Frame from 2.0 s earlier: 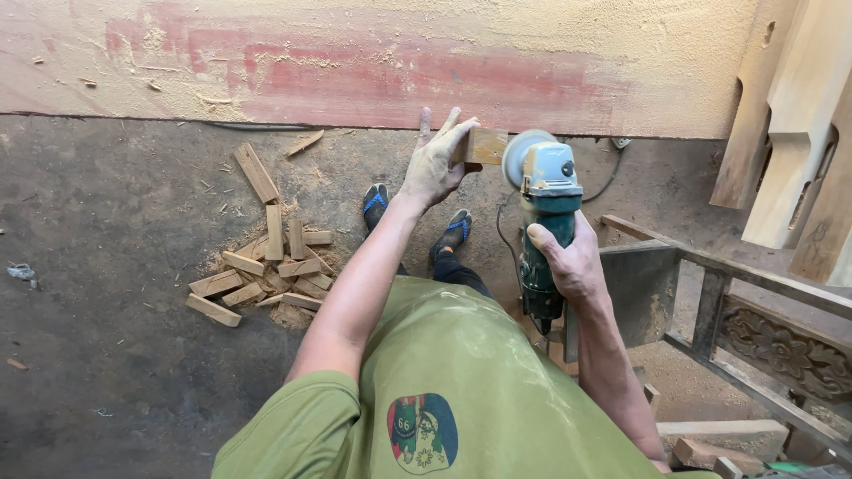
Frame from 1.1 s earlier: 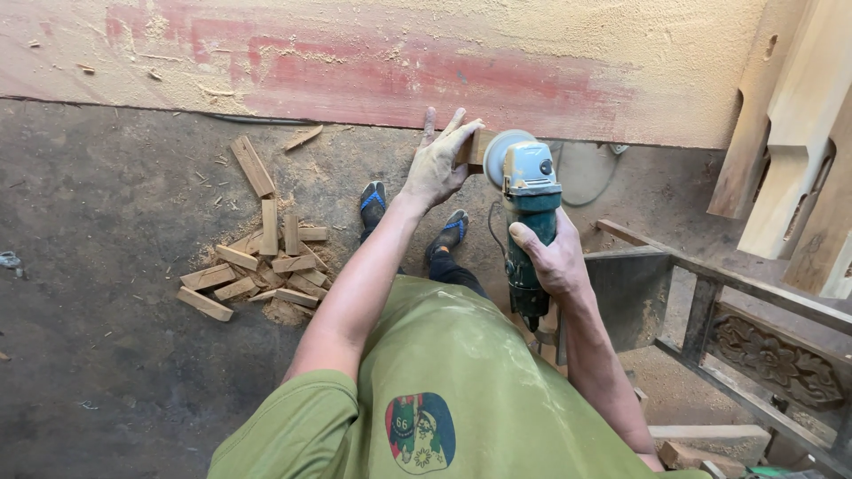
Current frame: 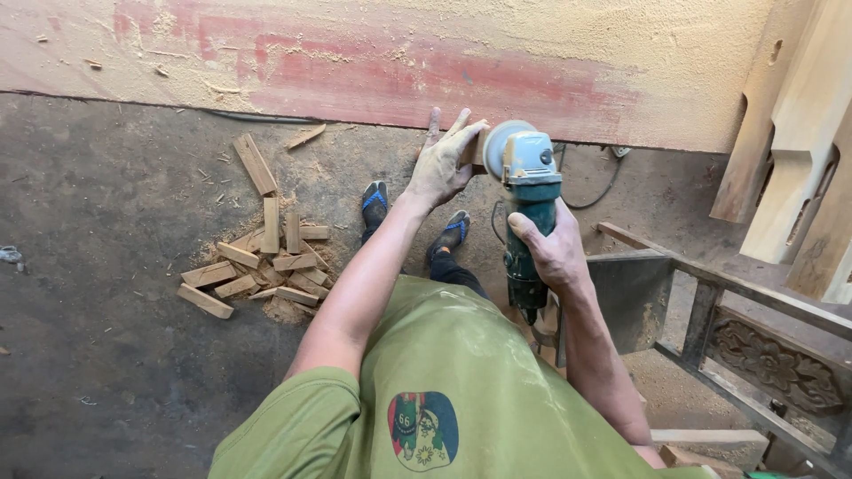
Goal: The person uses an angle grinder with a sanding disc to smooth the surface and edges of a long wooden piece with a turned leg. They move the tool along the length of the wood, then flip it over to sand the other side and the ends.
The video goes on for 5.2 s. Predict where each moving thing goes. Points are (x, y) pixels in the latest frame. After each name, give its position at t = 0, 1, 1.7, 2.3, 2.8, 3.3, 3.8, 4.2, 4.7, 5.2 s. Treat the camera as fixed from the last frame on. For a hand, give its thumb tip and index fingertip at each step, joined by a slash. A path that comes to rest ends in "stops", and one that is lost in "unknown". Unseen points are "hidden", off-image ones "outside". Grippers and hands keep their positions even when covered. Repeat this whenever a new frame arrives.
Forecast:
teal angle grinder: (531, 210) (536, 201) (535, 204) (582, 240) (577, 254) (565, 235) (533, 211) (532, 211) (550, 216) (531, 212)
long wooden post with turned end: (475, 146) (477, 146) (478, 148) (474, 181) (499, 179) (505, 155) (480, 153) (479, 155) (493, 153) (477, 155)
left hand: (469, 167)/(486, 128) (470, 168)/(485, 127) (475, 168)/(487, 126) (480, 194)/(472, 145) (504, 200)/(499, 153) (512, 179)/(500, 135) (501, 169)/(497, 133) (498, 168)/(497, 135) (502, 175)/(498, 132) (499, 169)/(496, 135)
right hand: (502, 217)/(515, 206) (514, 203)/(527, 201) (512, 207)/(525, 202) (555, 238)/(565, 238) (549, 257)/(559, 249) (535, 238)/(548, 228) (504, 217)/(520, 209) (502, 217)/(517, 211) (522, 220)/(536, 211) (500, 218)/(515, 209)

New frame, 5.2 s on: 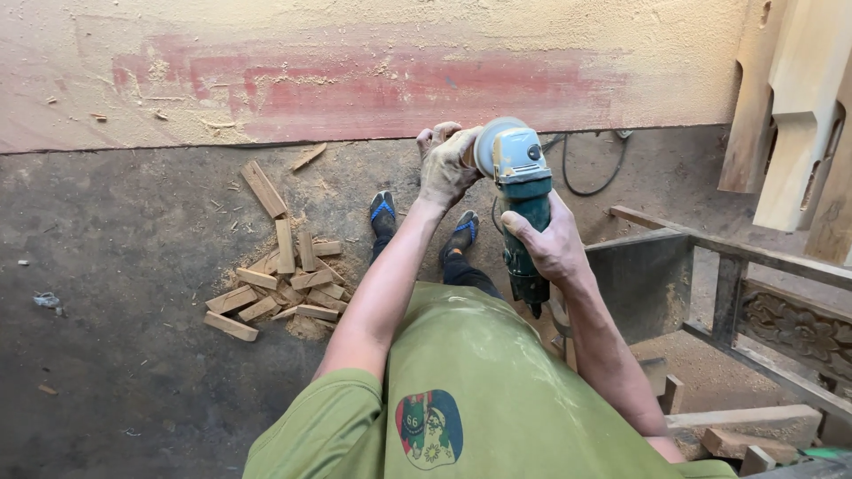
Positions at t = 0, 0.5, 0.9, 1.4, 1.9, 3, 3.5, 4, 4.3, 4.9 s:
teal angle grinder: (524, 206) (535, 209) (526, 204) (526, 215) (532, 222) (540, 217) (528, 206) (542, 211) (552, 212) (540, 203)
long wooden post with turned end: (469, 156) (475, 153) (470, 153) (469, 152) (477, 151) (481, 150) (470, 151) (481, 150) (489, 151) (481, 151)
right hand: (494, 216)/(509, 206) (509, 217)/(522, 205) (496, 214)/(511, 203) (495, 226)/(510, 215) (502, 231)/(516, 217) (513, 224)/(525, 210) (503, 215)/(516, 204) (520, 219)/(532, 205) (526, 220)/(539, 208) (517, 212)/(529, 200)

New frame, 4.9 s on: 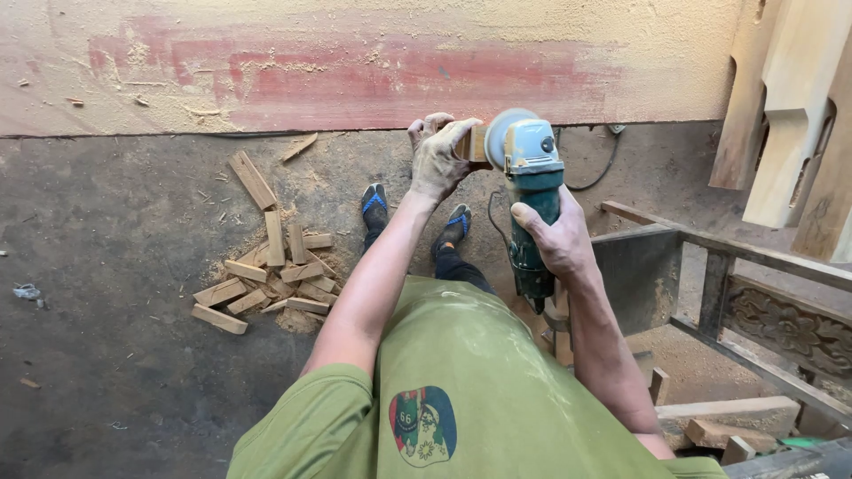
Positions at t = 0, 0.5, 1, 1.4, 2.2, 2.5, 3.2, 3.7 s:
teal angle grinder: (534, 198) (550, 198) (529, 200) (522, 200) (520, 210) (540, 213) (621, 258) (611, 251)
long wooden post with turned end: (475, 144) (483, 144) (469, 145) (463, 143) (464, 142) (479, 143) (511, 142) (491, 167)
left hand: (491, 165)/(480, 124) (491, 167)/(480, 123) (491, 164)/(482, 123) (487, 161)/(479, 124) (486, 155)/(479, 122) (490, 164)/(480, 122) (543, 126)/(514, 99) (553, 71)/(511, 41)
right hand: (511, 207)/(523, 195) (525, 206)/(539, 197) (502, 209)/(515, 199) (492, 209)/(506, 200) (489, 221)/(503, 209) (512, 222)/(526, 208) (592, 259)/(599, 249) (587, 249)/(594, 247)

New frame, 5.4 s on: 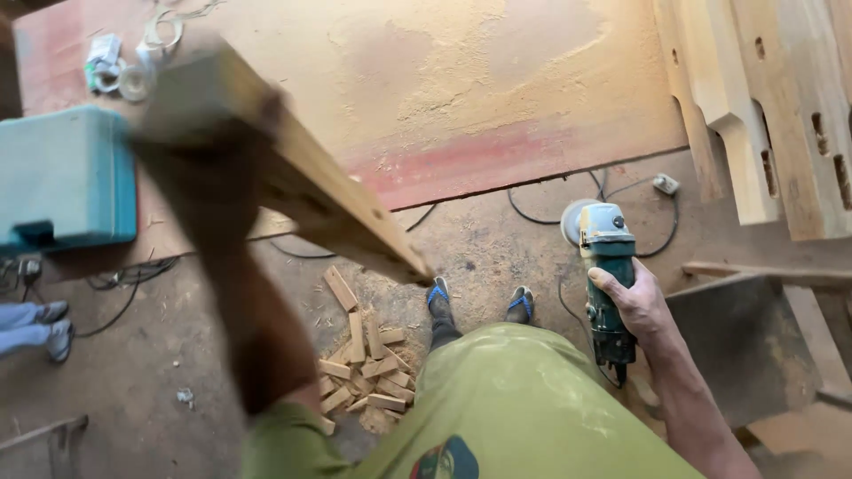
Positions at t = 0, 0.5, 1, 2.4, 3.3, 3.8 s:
teal angle grinder: (607, 274) (646, 288) (631, 271) (526, 216) (585, 252) (682, 350)
long wooden post with turned end: (300, 180) (201, 84) outside (399, 111) stops
right hand: (591, 270)/(598, 268) (633, 284)/(636, 283) (616, 264)/(621, 257) (518, 200)/(520, 204) (601, 229)/(573, 238) (712, 351)/(672, 330)

